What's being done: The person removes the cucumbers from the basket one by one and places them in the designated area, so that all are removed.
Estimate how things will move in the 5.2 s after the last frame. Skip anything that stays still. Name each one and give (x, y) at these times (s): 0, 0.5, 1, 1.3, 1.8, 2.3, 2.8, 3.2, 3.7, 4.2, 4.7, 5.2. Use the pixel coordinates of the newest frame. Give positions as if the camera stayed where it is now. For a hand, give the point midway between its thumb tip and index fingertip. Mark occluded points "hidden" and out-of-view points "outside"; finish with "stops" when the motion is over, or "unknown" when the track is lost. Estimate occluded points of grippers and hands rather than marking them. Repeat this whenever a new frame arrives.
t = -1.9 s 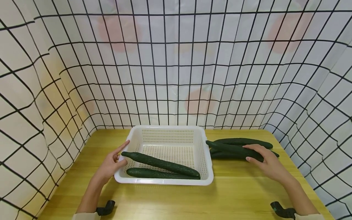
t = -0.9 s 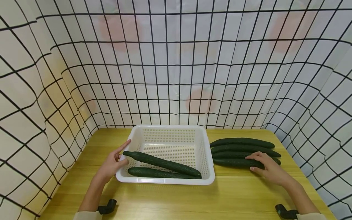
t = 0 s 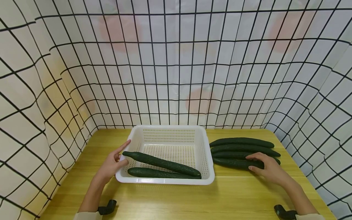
long bumpy dark green cucumber: (162, 163) (162, 163) (162, 163) (162, 163) (162, 163) (162, 163) (162, 163) (162, 163) (162, 163) (159, 163) (157, 155) (160, 150)
right hand: (249, 162) (240, 151) (226, 143) (215, 142) (197, 144) (184, 148) (175, 153) (172, 163) (172, 164) (173, 166) (173, 156) (176, 152)

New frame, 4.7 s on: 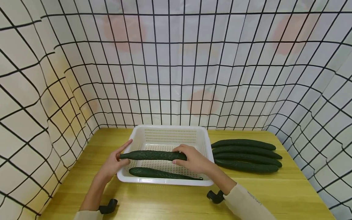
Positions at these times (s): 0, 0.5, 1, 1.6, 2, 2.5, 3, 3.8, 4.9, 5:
long bumpy dark green cucumber: (158, 155) (161, 150) (167, 145) (184, 149) (197, 151) (212, 152) (230, 154) (253, 165) (249, 172) (250, 174)
right hand: (174, 156) (178, 152) (186, 146) (203, 149) (216, 150) (232, 153) (249, 155) (272, 166) (259, 174) (259, 175)

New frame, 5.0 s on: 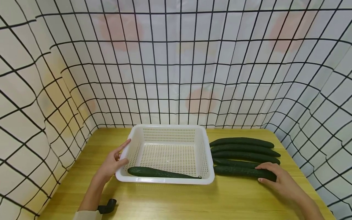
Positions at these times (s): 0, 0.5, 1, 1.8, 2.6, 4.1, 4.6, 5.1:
tapered dark green cucumber: (162, 174) (162, 174) (162, 174) (162, 174) (162, 174) (162, 173) (163, 170) (167, 168)
right hand: (257, 173) (256, 174) (246, 158) (211, 148) (177, 157) (169, 175) (170, 171) (168, 170)

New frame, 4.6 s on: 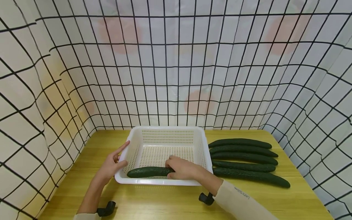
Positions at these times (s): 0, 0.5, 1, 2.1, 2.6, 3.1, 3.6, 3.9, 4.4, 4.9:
tapered dark green cucumber: (162, 172) (166, 169) (171, 159) (202, 156) (220, 160) (241, 163) (251, 173) (252, 177) (249, 182) (249, 183)
right hand: (169, 172) (167, 171) (174, 160) (206, 157) (222, 160) (241, 163) (253, 170) (253, 176) (248, 182) (247, 182)

